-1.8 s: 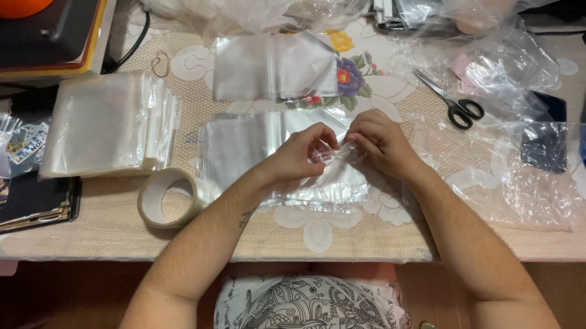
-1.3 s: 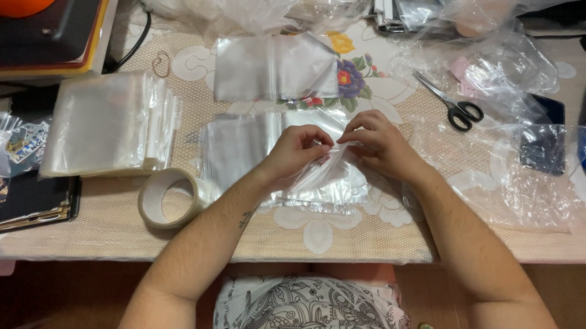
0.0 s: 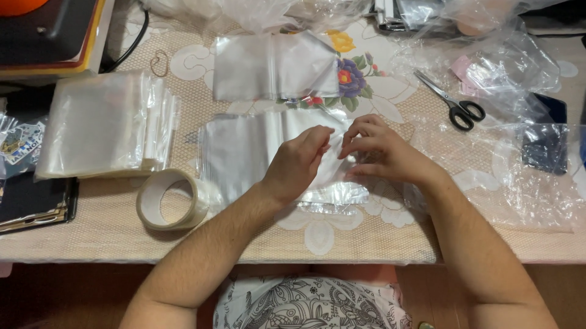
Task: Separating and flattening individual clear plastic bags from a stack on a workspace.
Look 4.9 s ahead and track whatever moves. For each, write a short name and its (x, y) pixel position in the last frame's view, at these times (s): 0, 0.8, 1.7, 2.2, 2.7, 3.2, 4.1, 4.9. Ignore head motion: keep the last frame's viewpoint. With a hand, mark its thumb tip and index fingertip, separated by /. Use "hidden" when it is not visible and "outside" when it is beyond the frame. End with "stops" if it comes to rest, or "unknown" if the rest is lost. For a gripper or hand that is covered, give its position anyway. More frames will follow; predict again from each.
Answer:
left hand: (327, 145)/(328, 145) (327, 169)/(348, 148) (315, 147)/(339, 140) (319, 151)/(340, 147) (318, 149)/(338, 137) (345, 176)/(341, 141) (319, 144)/(317, 121) (338, 169)/(335, 124)
right hand: (343, 174)/(342, 157) (344, 149)/(342, 147) (340, 157)/(340, 155) (341, 151)/(340, 148) (354, 151)/(344, 151) (344, 145)/(340, 146) (345, 171)/(342, 152) (339, 145)/(336, 141)

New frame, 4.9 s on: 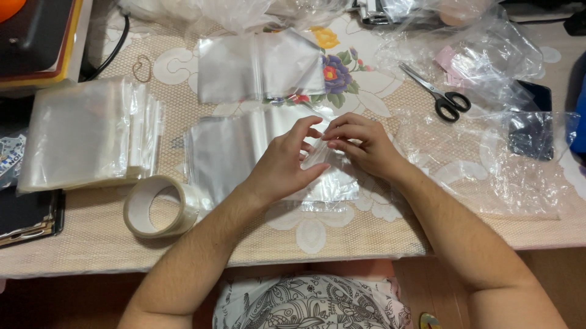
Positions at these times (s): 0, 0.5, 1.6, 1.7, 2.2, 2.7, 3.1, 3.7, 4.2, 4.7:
left hand: (326, 167)/(321, 121) (302, 149)/(306, 115) (311, 156)/(312, 151) (310, 152)/(310, 150) (310, 150)/(306, 148) (327, 161)/(313, 127) (312, 150)/(315, 159) (304, 150)/(323, 146) (318, 171)/(317, 156) (306, 168)/(315, 149)
right hand: (327, 142)/(323, 138) (335, 151)/(335, 146) (328, 142)/(323, 143) (329, 141)/(323, 142) (324, 154)/(327, 144) (326, 144)/(327, 141) (327, 141)/(327, 137) (329, 164)/(328, 151) (325, 145)/(323, 143) (326, 141)/(325, 142)

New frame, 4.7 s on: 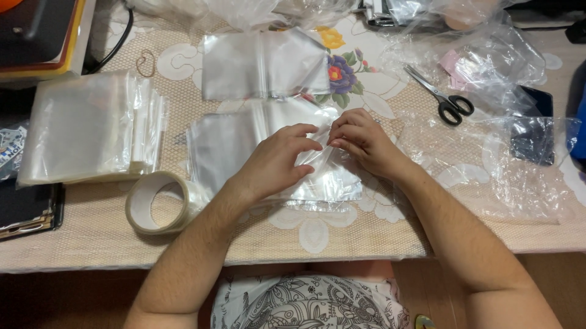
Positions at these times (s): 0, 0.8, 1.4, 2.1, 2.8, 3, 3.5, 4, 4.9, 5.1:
left hand: (310, 169)/(320, 150) (301, 146)/(324, 144) (316, 174)/(326, 152) (298, 154)/(307, 169) (312, 165)/(321, 152) (311, 165)/(321, 153) (311, 152)/(319, 145) (298, 145)/(307, 106) (318, 157)/(325, 119) (330, 139)/(309, 103)
right hand: (331, 142)/(330, 142) (330, 154)/(331, 151) (330, 147)/(332, 147) (333, 160)/(332, 150) (329, 147)/(330, 145) (329, 146)/(330, 146) (338, 135)/(335, 123) (514, 92)/(467, 119) (317, 125)/(314, 122) (310, 120)/(301, 111)

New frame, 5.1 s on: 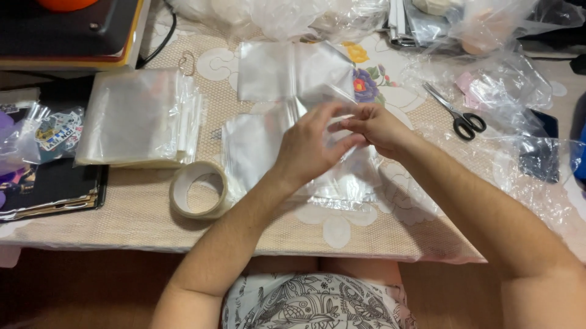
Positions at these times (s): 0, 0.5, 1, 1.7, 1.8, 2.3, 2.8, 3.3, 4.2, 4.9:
small bunch of clear plastic bags: (296, 144) (316, 125) (318, 52) (302, 74) (302, 72) (301, 74) (298, 68) (300, 69) (294, 73) (299, 67)
left hand: (365, 141)/(347, 108) (318, 131)/(314, 98) (257, 68)/(254, 64) (264, 80)/(253, 67) (263, 77)/(251, 65) (259, 84)/(256, 72) (253, 72)/(253, 59) (254, 62)/(248, 39) (293, 55)/(299, 49) (314, 99)/(307, 94)
right hand: (340, 124)/(331, 116) (375, 113)/(357, 106) (379, 50)/(379, 42) (344, 68)/(345, 66) (340, 68)/(344, 62) (348, 80)/(355, 63) (344, 60)/(343, 30) (340, 62)/(348, 42) (334, 58)/(343, 38) (354, 159)/(354, 126)

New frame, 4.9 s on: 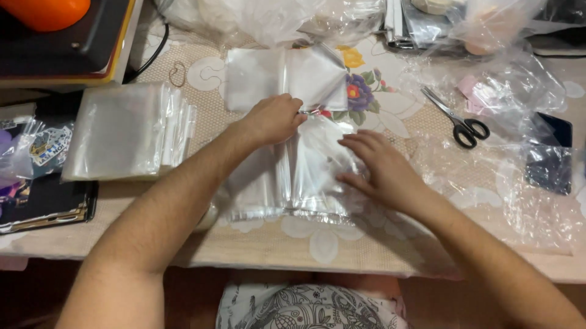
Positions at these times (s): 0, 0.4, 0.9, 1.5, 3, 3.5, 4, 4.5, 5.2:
roll of clear packing tape: (206, 216) (206, 216) (212, 212) (222, 207) (404, 80) stops
left hand: (304, 115)/(297, 108) (325, 134)/(312, 120) (241, 199)/(231, 170) (233, 256)/(239, 239) (342, 192)/(340, 168) (334, 181)/(335, 170) (330, 169)/(328, 163) (327, 161)/(330, 157) (329, 168)/(332, 161)
right hand: (340, 180)/(341, 146) (287, 210)/(279, 192) (316, 208)/(307, 184) (296, 260)/(276, 248) (343, 182)/(339, 159) (351, 164)/(347, 161) (346, 164)/(341, 145) (346, 155)/(342, 142) (344, 157)/(338, 155)

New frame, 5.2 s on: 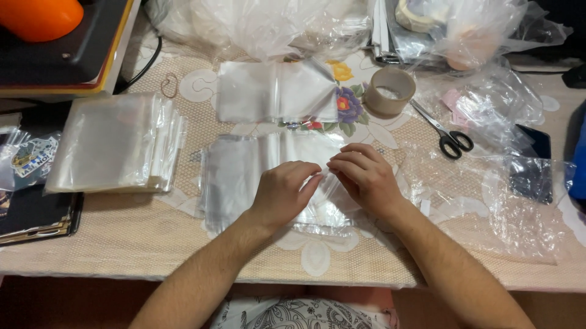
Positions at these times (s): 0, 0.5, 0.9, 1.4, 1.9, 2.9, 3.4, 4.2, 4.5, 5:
left hand: (318, 178)/(321, 171) (322, 182)/(324, 176) (323, 185)/(325, 183) (316, 177)/(319, 174) (319, 177)/(313, 175) (324, 184)/(318, 169) (314, 172)/(315, 169) (308, 169)/(311, 174) (303, 173)/(321, 171) (324, 185)/(326, 176)
right hand: (334, 167)/(327, 164) (331, 173)/(326, 171) (331, 177)/(328, 175) (333, 170)/(330, 167) (332, 170)/(333, 167) (337, 165)/(336, 166) (335, 163)/(334, 161) (343, 199)/(340, 185) (331, 194)/(332, 189) (333, 178)/(331, 176)

